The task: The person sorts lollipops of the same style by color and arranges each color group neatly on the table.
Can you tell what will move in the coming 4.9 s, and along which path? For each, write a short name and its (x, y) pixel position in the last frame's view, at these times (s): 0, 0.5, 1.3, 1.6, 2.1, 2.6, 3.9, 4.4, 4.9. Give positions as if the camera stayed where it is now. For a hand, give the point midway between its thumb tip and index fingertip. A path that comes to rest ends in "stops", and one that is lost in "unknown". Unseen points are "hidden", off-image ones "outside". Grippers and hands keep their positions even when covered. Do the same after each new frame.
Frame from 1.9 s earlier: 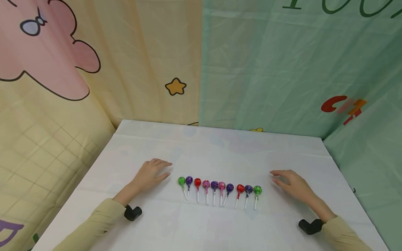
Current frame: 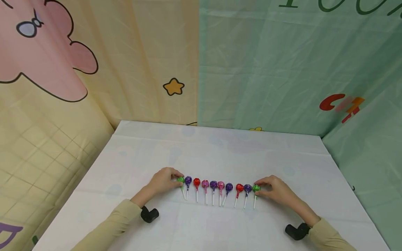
green lollipop: (181, 181) (180, 181) (181, 182) (180, 181) (179, 180) (177, 176) (195, 144) (201, 139) (202, 133)
green lollipop: (256, 189) (256, 189) (258, 188) (258, 187) (258, 186) (259, 182) (231, 147) (222, 139) (217, 133)
left hand: (182, 182) (182, 182) (181, 183) (180, 183) (179, 181) (175, 177) (194, 144) (200, 139) (201, 133)
right hand: (254, 191) (254, 191) (257, 189) (257, 189) (257, 188) (258, 184) (229, 148) (221, 140) (216, 132)

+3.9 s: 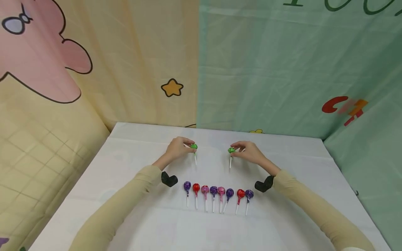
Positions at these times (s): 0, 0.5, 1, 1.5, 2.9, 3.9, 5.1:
green lollipop: (194, 147) (200, 141) (202, 135) (205, 129) (208, 130) stops
green lollipop: (231, 151) (222, 142) (217, 135) (214, 129) stops
left hand: (194, 147) (199, 142) (201, 135) (203, 130) (206, 131) (205, 130) (202, 137)
right hand: (230, 152) (221, 143) (215, 135) (213, 130) (213, 130) (215, 131) (231, 136)

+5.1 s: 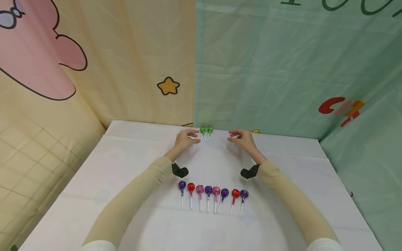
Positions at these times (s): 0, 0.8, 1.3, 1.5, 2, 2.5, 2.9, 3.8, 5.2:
left hand: (198, 136) (194, 156) (188, 167) (185, 173) (181, 181) (180, 182) (182, 184) stops
right hand: (228, 135) (233, 154) (240, 169) (242, 176) (247, 187) (245, 192) (243, 194) stops

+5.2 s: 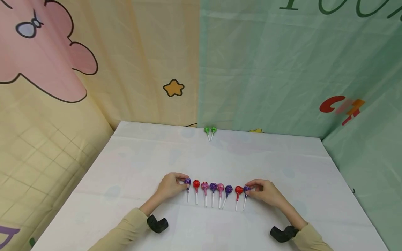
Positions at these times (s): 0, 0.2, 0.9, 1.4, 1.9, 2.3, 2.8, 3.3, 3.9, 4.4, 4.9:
purple lollipop: (188, 183) (188, 182) (186, 172) (191, 158) (199, 148) (203, 142) (203, 139) (206, 140) stops
purple lollipop: (247, 190) (248, 189) (248, 177) (239, 162) (227, 151) (220, 144) (216, 140) (214, 140) stops
left hand: (187, 183) (187, 183) (185, 173) (191, 158) (198, 148) (202, 142) (202, 139) (205, 140) stops
right hand: (246, 191) (246, 190) (247, 178) (238, 162) (226, 151) (220, 144) (215, 140) (214, 140) stops

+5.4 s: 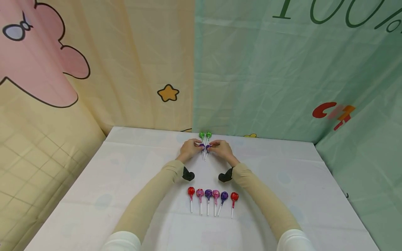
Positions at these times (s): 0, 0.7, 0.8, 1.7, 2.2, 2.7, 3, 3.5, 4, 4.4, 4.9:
left hand: (201, 145) (198, 146) (198, 147) (202, 167) (206, 180) (209, 190) (208, 193) stops
right hand: (207, 147) (213, 148) (214, 149) (221, 169) (224, 182) (224, 192) (224, 195) (222, 197) stops

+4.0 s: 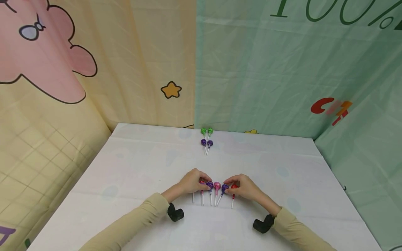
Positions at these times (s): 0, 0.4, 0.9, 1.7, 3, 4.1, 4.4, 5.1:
purple lollipop: (210, 186) (210, 186) (210, 186) (210, 184) (210, 168) (217, 147) (217, 143) (219, 142)
purple lollipop: (225, 188) (225, 188) (224, 188) (224, 186) (227, 172) (228, 149) (227, 145) (226, 142)
left hand: (210, 186) (210, 186) (210, 186) (211, 186) (210, 169) (217, 146) (216, 142) (218, 140)
right hand: (223, 189) (223, 189) (223, 189) (223, 187) (226, 172) (227, 149) (226, 144) (225, 141)

